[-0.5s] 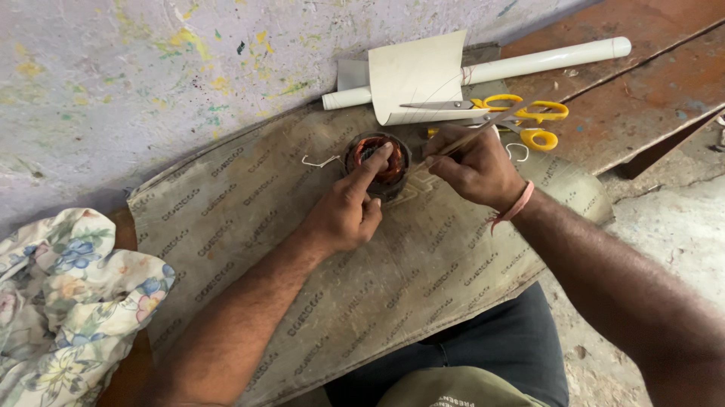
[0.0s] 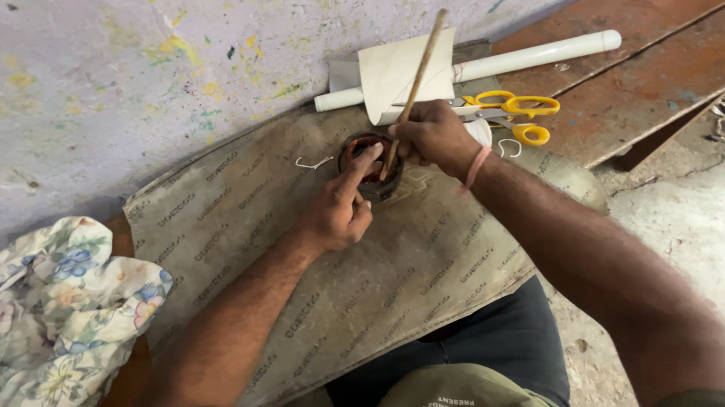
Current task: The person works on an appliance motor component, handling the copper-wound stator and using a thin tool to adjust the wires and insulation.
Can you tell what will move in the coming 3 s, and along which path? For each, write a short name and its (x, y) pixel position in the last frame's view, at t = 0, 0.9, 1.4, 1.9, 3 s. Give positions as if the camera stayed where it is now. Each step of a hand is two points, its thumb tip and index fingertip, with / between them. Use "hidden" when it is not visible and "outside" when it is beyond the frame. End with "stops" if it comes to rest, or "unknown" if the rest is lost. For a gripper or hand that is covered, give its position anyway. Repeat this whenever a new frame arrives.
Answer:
thin wooden stick: (412, 95) (476, 99) stops
left hand: (364, 203)/(375, 144) (378, 201)/(374, 144) (373, 194)/(369, 167) (375, 195)/(373, 169) (355, 189)/(359, 145)
right hand: (393, 127)/(397, 137) (500, 34)/(506, 32) (397, 168)/(391, 164) (394, 171)/(384, 167) (418, 177)/(419, 179)

